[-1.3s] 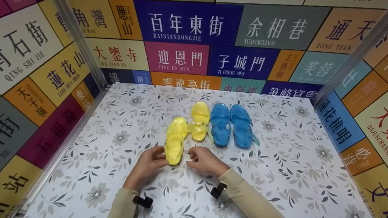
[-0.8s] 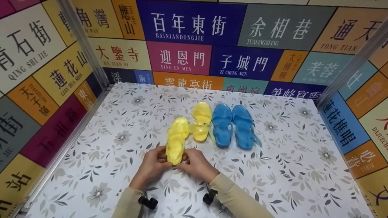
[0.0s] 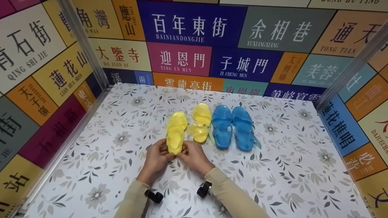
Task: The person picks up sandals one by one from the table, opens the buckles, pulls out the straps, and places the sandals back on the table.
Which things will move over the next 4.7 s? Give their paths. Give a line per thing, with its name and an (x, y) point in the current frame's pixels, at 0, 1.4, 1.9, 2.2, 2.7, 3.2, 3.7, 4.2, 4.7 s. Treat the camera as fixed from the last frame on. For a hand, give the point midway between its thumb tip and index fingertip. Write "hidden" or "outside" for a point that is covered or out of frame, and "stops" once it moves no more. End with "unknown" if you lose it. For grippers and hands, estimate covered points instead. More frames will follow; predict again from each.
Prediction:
yellow plastic sandal: (176, 132) (179, 121) stops
yellow plastic sandal: (201, 122) (201, 122) (201, 122) (201, 122) (201, 122) (201, 122) (201, 123) (200, 126) (199, 133)
left hand: (175, 143) (177, 131) (177, 131) (177, 133) (185, 146) (200, 137) (201, 137) (200, 142) (199, 149)
right hand: (182, 149) (183, 140) (186, 143) (191, 146) (204, 145) (207, 143) (207, 138) (207, 142) (205, 149)

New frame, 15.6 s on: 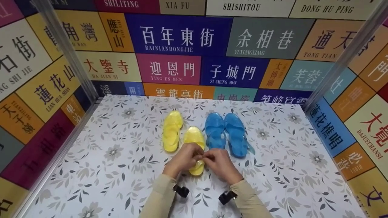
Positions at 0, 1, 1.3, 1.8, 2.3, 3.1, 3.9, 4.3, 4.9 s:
right hand: (206, 155) (207, 155) (207, 154) (206, 154) (206, 153) (205, 147) (210, 143) (203, 151) (204, 151)

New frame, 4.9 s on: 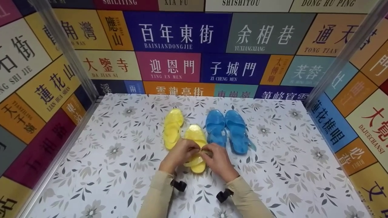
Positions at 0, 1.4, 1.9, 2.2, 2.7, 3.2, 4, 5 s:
left hand: (204, 147) (206, 146) (200, 144) (201, 143) (207, 146) (205, 146) (197, 140) (207, 148)

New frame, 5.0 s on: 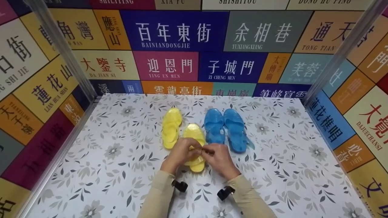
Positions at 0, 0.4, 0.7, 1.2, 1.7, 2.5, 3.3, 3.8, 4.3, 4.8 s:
yellow plastic sandal: (195, 147) (194, 146) (194, 147) (194, 147) (195, 147) (195, 147) (194, 148) (194, 147) (193, 139) (194, 132)
left hand: (206, 147) (201, 147) (202, 147) (203, 145) (202, 144) (201, 139) (193, 160) (196, 160) (196, 151) (196, 144)
right hand: (202, 148) (203, 149) (204, 149) (205, 148) (205, 147) (208, 154) (205, 167) (203, 165) (201, 155) (200, 148)

